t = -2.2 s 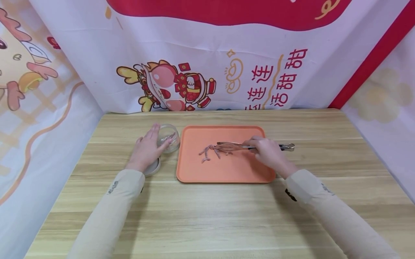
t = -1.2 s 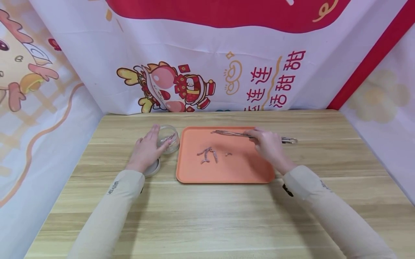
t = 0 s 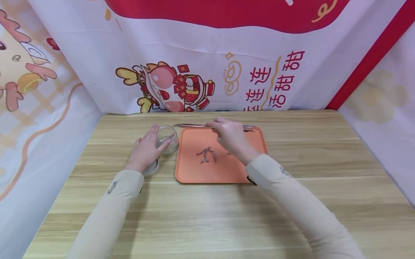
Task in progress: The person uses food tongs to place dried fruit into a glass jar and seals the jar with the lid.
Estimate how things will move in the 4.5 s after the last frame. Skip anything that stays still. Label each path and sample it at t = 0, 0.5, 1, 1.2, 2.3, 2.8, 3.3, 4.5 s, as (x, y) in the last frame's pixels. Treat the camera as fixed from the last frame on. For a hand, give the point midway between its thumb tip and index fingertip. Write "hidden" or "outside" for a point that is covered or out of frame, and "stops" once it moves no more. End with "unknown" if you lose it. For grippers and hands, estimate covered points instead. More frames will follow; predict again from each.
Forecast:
metal food tongs: (216, 127) (206, 132) (203, 133) (203, 133) (208, 132) (219, 134) (240, 140) (264, 150)
short dried fruit strip: (174, 126) (167, 133) hidden hidden hidden hidden hidden hidden
right hand: (209, 127) (200, 133) (196, 134) (196, 134) (198, 130) (210, 133) (227, 140) (252, 151)

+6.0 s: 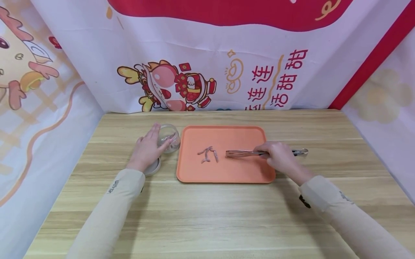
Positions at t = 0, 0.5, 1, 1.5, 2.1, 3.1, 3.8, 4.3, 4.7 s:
metal food tongs: (266, 153) (264, 148) (256, 137) (237, 127) (209, 128) (203, 133) (205, 133) (220, 133) (232, 137)
tiny dried fruit bit: (229, 153) (226, 148) (216, 134) (195, 122) hidden hidden hidden hidden hidden
right hand: (254, 153) (252, 147) (244, 136) (225, 125) (201, 129) (194, 134) (195, 131) (211, 131) (220, 135)

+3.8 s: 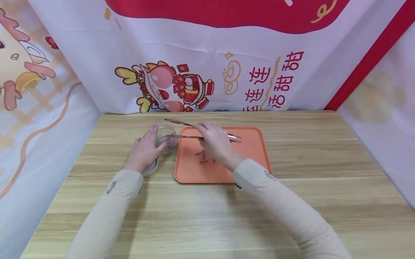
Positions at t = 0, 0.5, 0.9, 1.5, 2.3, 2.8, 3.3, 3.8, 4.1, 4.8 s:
metal food tongs: (203, 134) (218, 133) (230, 137) (244, 146) (248, 153) (247, 153) (246, 153) (246, 154) (247, 152) (248, 144)
long thin dried fruit strip: (200, 152) (200, 152) (200, 152) (200, 152) (200, 152) (204, 151) (203, 152) (202, 155) (203, 153) (205, 141)
thick dried fruit strip: (214, 157) (214, 157) (214, 157) (214, 157) (214, 157) (214, 155) (212, 153) (211, 151) (210, 150) (208, 148)
right hand: (193, 132) (208, 132) (218, 136) (231, 147) (235, 154) (234, 153) (234, 153) (234, 153) (235, 152) (236, 143)

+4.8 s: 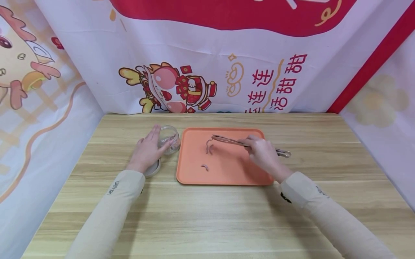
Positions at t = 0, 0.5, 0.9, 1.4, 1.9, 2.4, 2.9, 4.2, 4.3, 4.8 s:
metal food tongs: (250, 146) (247, 139) (243, 132) (231, 124) (215, 126) (204, 132) (202, 135) (218, 130) (221, 131) (233, 139)
long thin dried fruit strip: (208, 142) (204, 135) (198, 126) (186, 118) (171, 123) (164, 133) hidden (169, 131) stops
right hand: (239, 145) (235, 136) (231, 130) (221, 121) (205, 124) (195, 132) (192, 135) (208, 130) (211, 130) (221, 137)

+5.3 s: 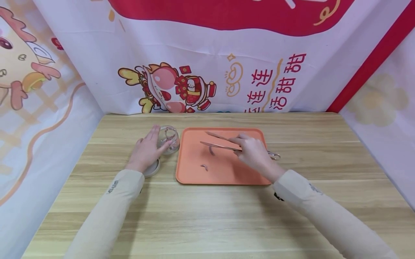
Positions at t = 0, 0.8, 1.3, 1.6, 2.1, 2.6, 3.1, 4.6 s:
metal food tongs: (241, 147) (244, 156) (246, 155) (245, 154) (244, 154) (244, 153) (243, 143) (206, 133)
thick dried fruit strip: (211, 150) (211, 150) (209, 147) (209, 147) (208, 146) (207, 145) (205, 134) (167, 126)
right hand: (228, 146) (233, 155) (235, 152) (234, 152) (233, 153) (232, 152) (231, 143) (197, 133)

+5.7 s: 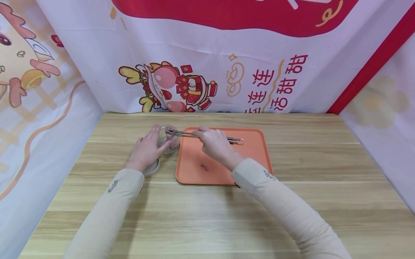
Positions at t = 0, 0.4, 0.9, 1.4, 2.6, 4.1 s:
metal food tongs: (204, 137) (204, 137) (206, 136) (215, 137) (238, 162) (237, 166)
right hand: (195, 138) (194, 138) (195, 134) (204, 136) (227, 162) (226, 167)

